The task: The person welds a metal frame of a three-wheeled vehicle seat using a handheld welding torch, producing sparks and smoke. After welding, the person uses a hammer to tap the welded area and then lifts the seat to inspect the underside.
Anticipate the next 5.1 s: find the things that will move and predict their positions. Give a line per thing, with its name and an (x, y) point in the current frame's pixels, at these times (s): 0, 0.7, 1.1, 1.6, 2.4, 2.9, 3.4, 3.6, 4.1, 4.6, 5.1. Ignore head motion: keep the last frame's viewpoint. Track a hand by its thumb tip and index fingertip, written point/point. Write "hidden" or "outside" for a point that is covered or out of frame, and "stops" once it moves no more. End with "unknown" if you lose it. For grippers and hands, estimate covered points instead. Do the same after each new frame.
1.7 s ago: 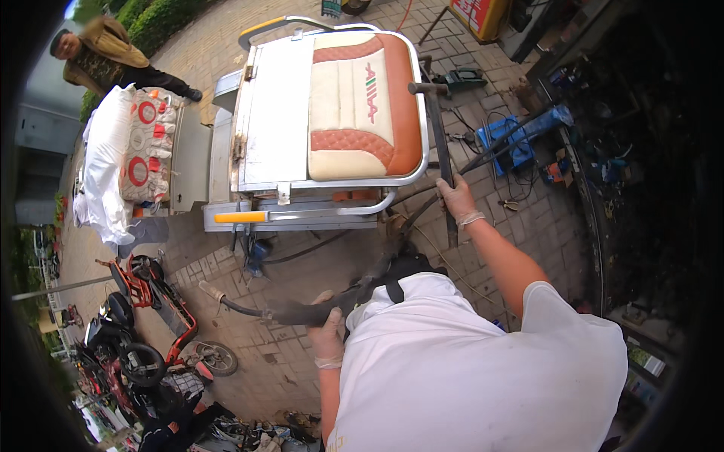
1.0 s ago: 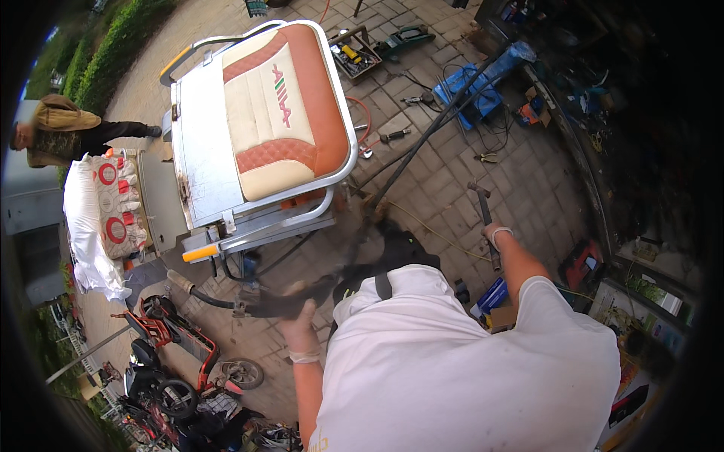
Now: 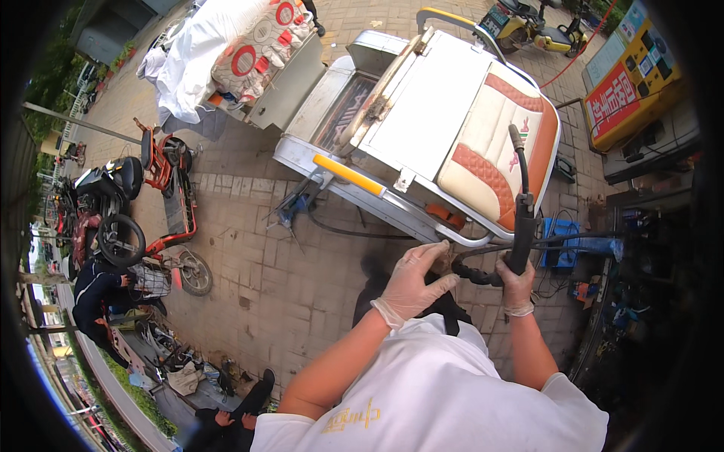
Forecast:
black welding torch: (524, 211) (553, 228) (555, 219) (570, 209) (568, 202) (562, 196) (567, 188) (568, 185) (558, 186) (554, 185) (551, 177)
metal welding ground clamp: (301, 197) hidden hidden (313, 194) (312, 217) (304, 224) (370, 222) (381, 203) (382, 201) (399, 202) (399, 198)
left hand: (448, 281)/(438, 249) (321, 216)/(299, 189) (323, 212)/(298, 182) (330, 211)/(304, 190) (331, 251)/(303, 246) (330, 255)/(292, 249) (378, 252)/(346, 228) (383, 230)/(353, 206) (375, 225)/(364, 212) (389, 224)/(384, 221) (373, 219)/(366, 215)
right hand: (498, 264)/(502, 256) (540, 236)/(536, 233) (540, 237)/(534, 231) (553, 232)/(549, 225) (553, 227)/(548, 221) (544, 216)/(541, 211) (550, 211)/(544, 205) (553, 209)/(548, 203) (537, 208)/(536, 201) (530, 203)/(531, 201) (524, 200)/(525, 199)

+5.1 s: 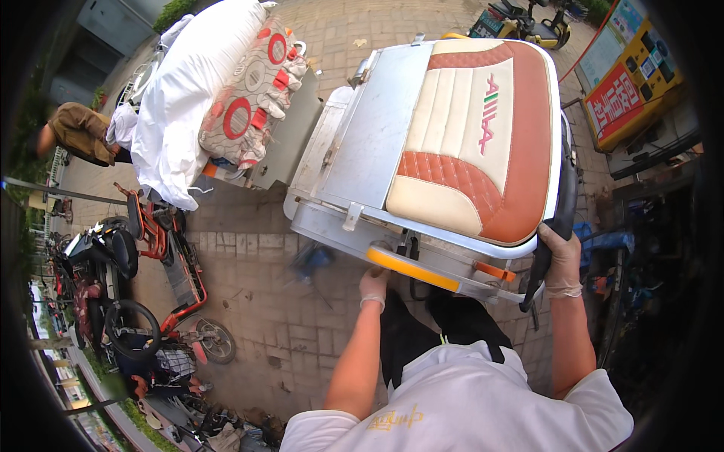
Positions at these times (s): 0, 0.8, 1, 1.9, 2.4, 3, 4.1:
black welding torch: (566, 194) (577, 196) (568, 215) (541, 258) (540, 263) (518, 273) (509, 312)
hinged metal seat with cream and brown cushion: (447, 141) (448, 132) (437, 119) (360, 69) (344, 111) (309, 119) (272, 114)
left hand: (383, 268)/(376, 264) (472, 241)/(489, 191) (468, 237)/(481, 164) (258, 126)/(257, 103) (241, 138)/(250, 135) (232, 147)/(239, 157) (252, 145)/(261, 155)
right hand: (542, 226)/(542, 224) (557, 243)/(556, 233) (557, 254)/(557, 247) (529, 299)/(532, 293) (525, 303)/(532, 298) (509, 311)/(517, 305) (498, 351)/(510, 334)

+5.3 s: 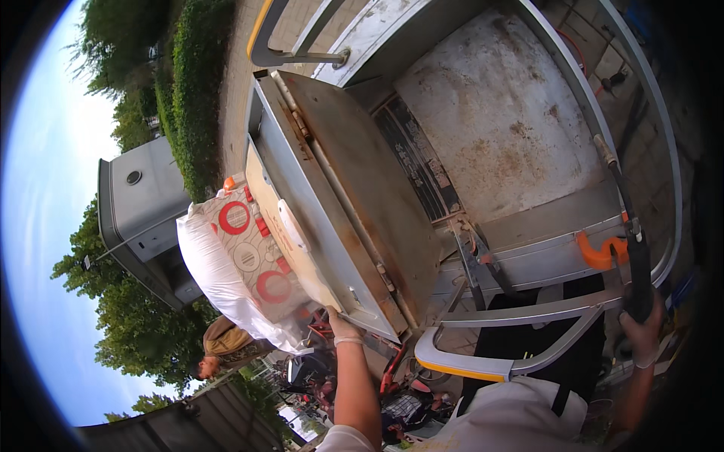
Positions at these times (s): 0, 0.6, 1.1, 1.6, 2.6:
black welding torch: (637, 243) hidden hidden (636, 238) (524, 392)
left hand: (327, 302)/(340, 291) (296, 303)/(292, 285) (250, 198)/(239, 166) (253, 214)/(243, 178) (551, 402)/(550, 379)

